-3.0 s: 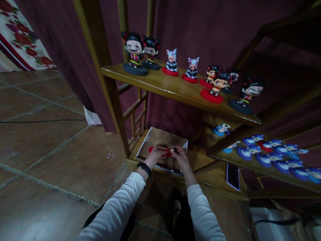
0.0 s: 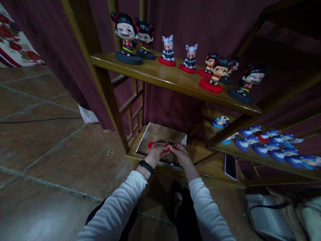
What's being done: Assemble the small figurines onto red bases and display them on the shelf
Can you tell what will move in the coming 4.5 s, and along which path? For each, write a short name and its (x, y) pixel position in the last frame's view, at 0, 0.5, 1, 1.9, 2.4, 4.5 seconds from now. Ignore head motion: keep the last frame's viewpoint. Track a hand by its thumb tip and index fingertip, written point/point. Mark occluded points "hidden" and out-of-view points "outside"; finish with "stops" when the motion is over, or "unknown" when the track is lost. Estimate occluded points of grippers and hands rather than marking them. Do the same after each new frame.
small black-haired figurine: hidden hidden hidden (161, 146) hidden (186, 176)
round red base: (168, 149) (170, 153) (172, 154) (170, 156) (169, 156) (172, 155)
right hand: (170, 148)/(171, 147) (171, 151)/(171, 151) (169, 154)/(168, 152) (172, 157)/(167, 152) (172, 158)/(167, 153) (186, 176)/(181, 171)

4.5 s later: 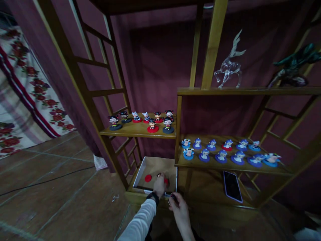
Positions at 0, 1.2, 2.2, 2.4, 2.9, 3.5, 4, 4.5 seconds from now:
small black-haired figurine: (173, 199) (168, 218) (172, 214) (173, 214) (172, 216) (174, 216) (174, 218) (176, 215)
round red base: (166, 182) (161, 225) (164, 222) (165, 221) (166, 221) (166, 220) (166, 224) (167, 220)
left hand: (164, 185)/(166, 178) (163, 220)/(164, 215) (164, 217)/(166, 216) (164, 216)/(165, 216) (164, 214)/(166, 217) (164, 213)/(166, 215) (166, 222)/(165, 220) (169, 232)/(166, 219)
right hand: (170, 198)/(170, 195) (163, 222)/(167, 214) (169, 221)/(172, 211) (169, 221)/(173, 212) (170, 220)/(173, 212) (170, 220)/(174, 212) (172, 220)/(174, 214) (174, 220)/(177, 212)

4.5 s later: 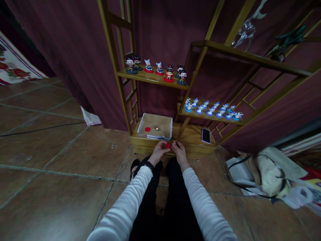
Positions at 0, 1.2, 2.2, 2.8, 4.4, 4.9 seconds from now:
left hand: (170, 150)/(167, 145) (166, 145)/(164, 145) (166, 142)/(167, 144) (165, 141)/(167, 145) (166, 145)/(165, 145) (166, 145)/(165, 145)

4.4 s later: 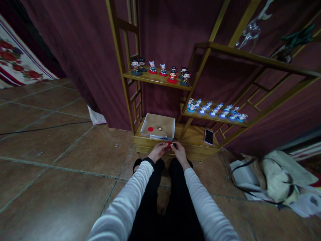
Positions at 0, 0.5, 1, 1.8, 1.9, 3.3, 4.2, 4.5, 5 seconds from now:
right hand: (172, 146)/(172, 143) (171, 147)/(172, 143) (173, 146)/(173, 143) (170, 144)/(171, 147) (169, 145)/(171, 148) (169, 146)/(170, 148) (178, 143)/(178, 142) (177, 144)/(176, 142) (175, 144)/(175, 143)

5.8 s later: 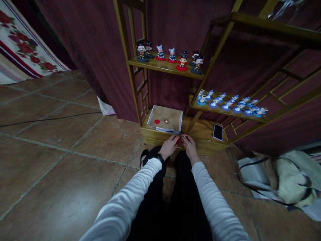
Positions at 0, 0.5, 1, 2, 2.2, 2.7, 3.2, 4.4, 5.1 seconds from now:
left hand: (176, 145)/(181, 138) (175, 147)/(182, 143) (175, 138)/(176, 135) (176, 136)/(175, 137) (176, 136)/(176, 137) (176, 138)/(175, 137) (178, 140)/(177, 137) stops

